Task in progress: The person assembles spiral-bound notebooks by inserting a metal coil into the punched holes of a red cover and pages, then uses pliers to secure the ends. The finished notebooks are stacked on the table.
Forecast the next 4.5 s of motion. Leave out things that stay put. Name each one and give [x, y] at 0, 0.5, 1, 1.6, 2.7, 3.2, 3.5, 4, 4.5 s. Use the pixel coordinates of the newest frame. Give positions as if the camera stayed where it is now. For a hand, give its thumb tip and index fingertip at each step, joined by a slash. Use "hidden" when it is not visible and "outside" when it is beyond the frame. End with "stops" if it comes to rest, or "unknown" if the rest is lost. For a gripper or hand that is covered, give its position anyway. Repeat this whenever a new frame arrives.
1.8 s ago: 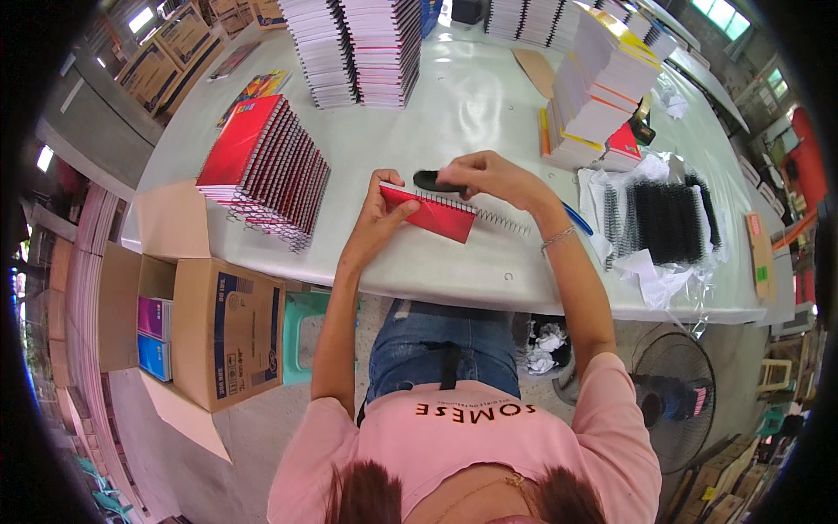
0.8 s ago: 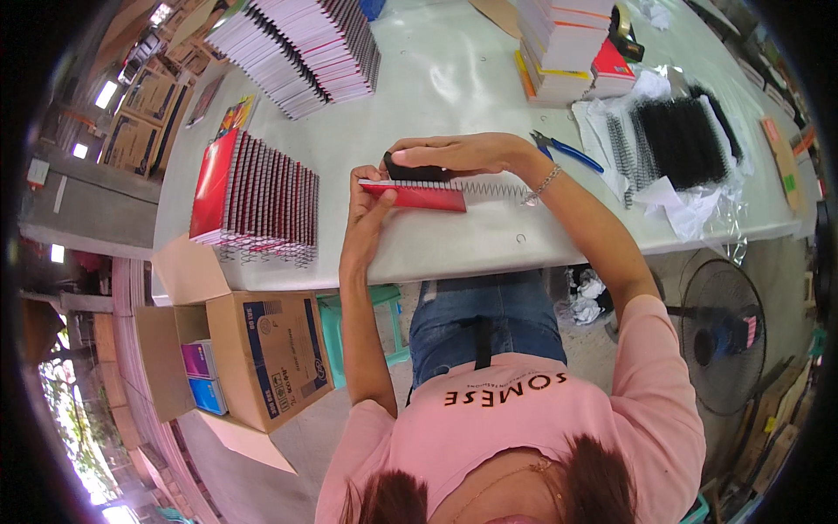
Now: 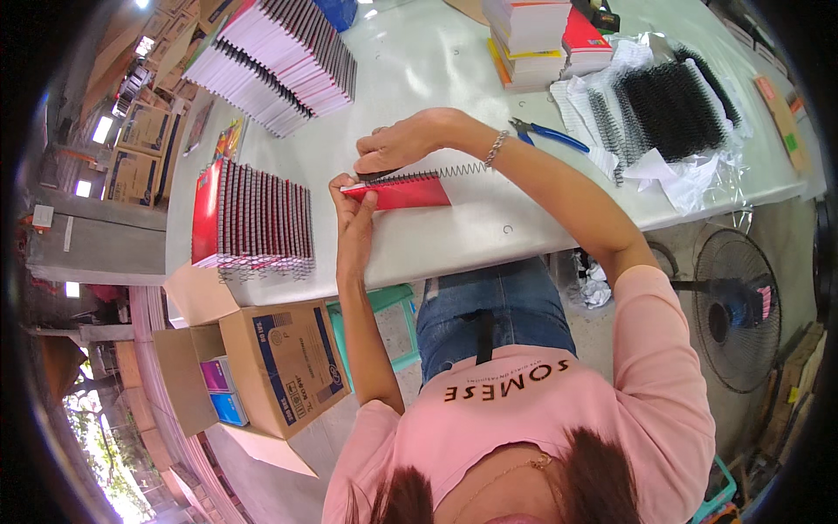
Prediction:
red spiral notebook: [399, 193] [401, 195] [393, 199] [408, 198] [383, 213] [387, 206] [389, 212] [388, 213] [419, 190]
black rubber pad: [376, 173] [371, 175] [366, 176] [396, 151] stops
black metal spiral coil: [426, 176] [412, 181] [403, 183] [416, 181] [456, 148] [458, 150] [451, 151] [444, 153] [425, 180]
left hand: [371, 197]/[351, 180] [369, 195]/[351, 178] [366, 198]/[346, 180] [375, 200]/[362, 186] [373, 221]/[364, 212] [378, 221]/[369, 209] [385, 223]/[377, 213] [382, 223]/[375, 219] [397, 216]/[383, 198]
right hand: [356, 178]/[369, 177] [358, 180]/[374, 177] [339, 173]/[358, 183] [422, 129]/[426, 118] [382, 205]/[377, 201] [390, 202]/[383, 197] [381, 215]/[380, 205] [381, 219]/[374, 207] [534, 164]/[555, 125]

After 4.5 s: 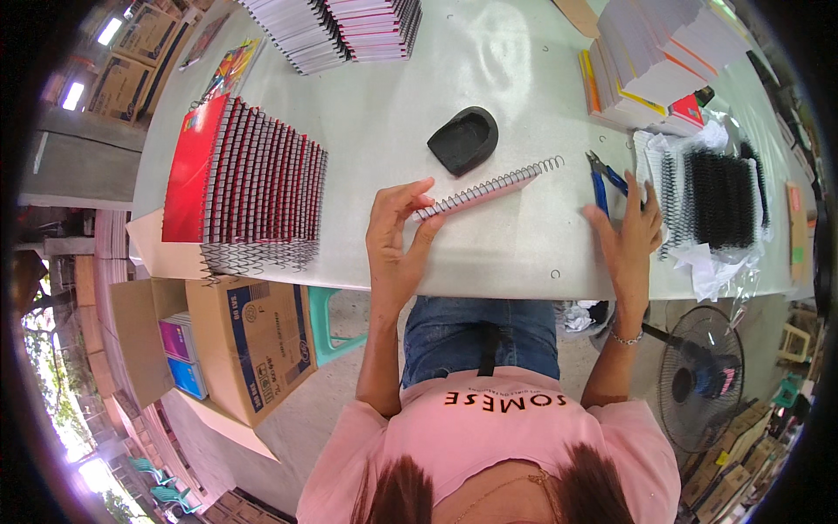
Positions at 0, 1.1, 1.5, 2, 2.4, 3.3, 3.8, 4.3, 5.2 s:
red spiral notebook: [477, 195] [470, 184] [466, 182] [136, 182] [176, 171] [182, 178] stops
red spiral notebook: [687, 110] [687, 110] [687, 110] [687, 110] [687, 110] [687, 110] [687, 110] [687, 110] [683, 157]
blue-handled pliers: [605, 179] [448, 259] [461, 278] [592, 186] [596, 188] [596, 197] [631, 207] stops
black metal spiral coil: [488, 187] [472, 171] [465, 168] [120, 153] [158, 156] [170, 155] hidden hidden hidden
left hand: [441, 217]/[433, 192] [417, 219]/[426, 190] [416, 225]/[423, 192] [131, 206]/[124, 193] [149, 190]/[158, 193] [161, 202]/[171, 193] [131, 233]/[121, 228] [444, 195]/[433, 161] [659, 173]/[647, 123]
right hand: [594, 204]/[629, 175] [457, 288]/[461, 230] [460, 292]/[444, 256] [589, 199]/[599, 165] [584, 197]/[594, 164] [586, 197]/[596, 165] [722, 140]/[725, 122] [740, 33]/[710, 26] [668, 173]/[686, 153]

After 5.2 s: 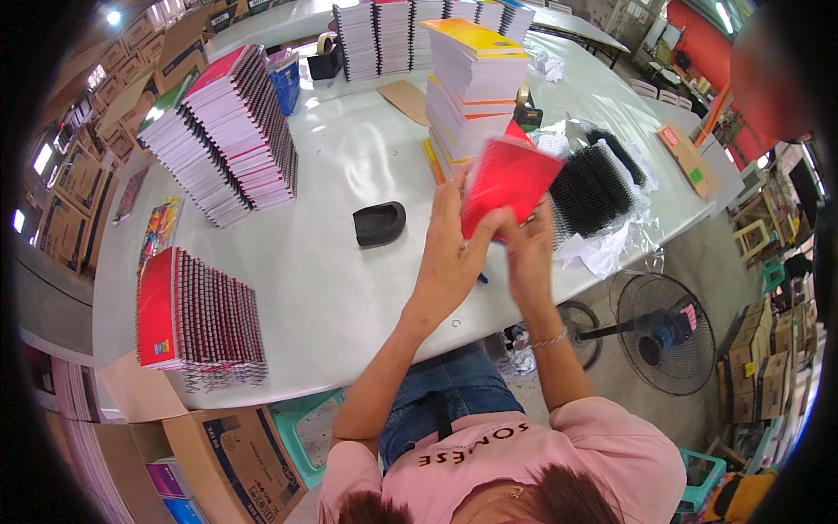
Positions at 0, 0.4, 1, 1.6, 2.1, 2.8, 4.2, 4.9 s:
red spiral notebook: [508, 183] [389, 267] [390, 282] [391, 278] [390, 277] [383, 269] [353, 296] [364, 298]
black rubber pad: [380, 224] [380, 224] [380, 224] [380, 224] [380, 224] [380, 224] [398, 271] [402, 265]
black metal spiral coil: hidden hidden [572, 139] [468, 251] [472, 259] [464, 247] [428, 297] [438, 306]
left hand: [486, 207]/[466, 177] [379, 272]/[382, 256] [434, 279]/[393, 267] [433, 273]/[398, 266] [430, 272]/[395, 265] [401, 264]/[365, 253] [376, 297]/[326, 277] [390, 304]/[316, 265]
right hand: [502, 202]/[515, 177] [560, 182]/[570, 161] [573, 160]/[570, 156] [454, 261]/[444, 247] [449, 267]/[442, 262] [427, 250]/[429, 246] [405, 277]/[402, 269] [425, 280]/[412, 265]

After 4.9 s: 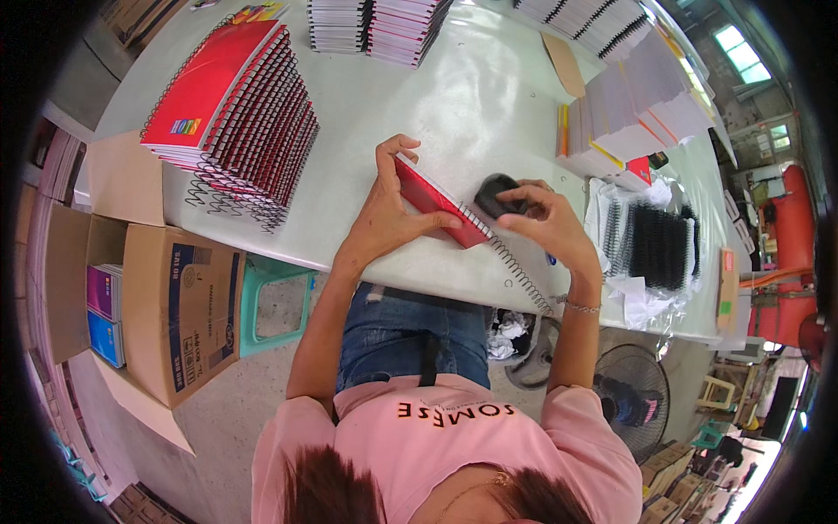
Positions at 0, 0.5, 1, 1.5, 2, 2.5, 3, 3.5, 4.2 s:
red spiral notebook: [440, 204] [439, 209] [448, 215] [442, 214] [449, 219] [457, 221] [464, 216] [470, 202] [473, 198]
black rubber pad: [500, 198] [496, 224] [496, 218] [473, 212] [468, 198] [480, 180] [490, 165] [508, 164] [508, 164]
blue-handled pliers: [551, 257] [551, 257] [551, 257] [551, 257] [551, 257] [551, 257] [551, 257] [576, 223] [443, 242]
black metal spiral coil: [508, 259] [502, 257] [491, 249] [489, 253] [482, 240] [477, 228] [481, 214] [483, 187] [480, 180]
left hand: [462, 226]/[412, 141] [460, 234]/[421, 143] [460, 235]/[428, 151] [458, 240]/[434, 160] [461, 234]/[435, 159] [461, 237]/[443, 152] [459, 216]/[444, 156] [441, 190]/[439, 179] [424, 202]/[440, 182]
right hand: [514, 227]/[503, 204] [535, 272]/[504, 231] [502, 232]/[494, 213] [484, 239]/[481, 211] [481, 221]/[477, 206] [481, 208]/[483, 196] [490, 189]/[498, 173] [551, 234]/[579, 208] [436, 263]/[452, 218]

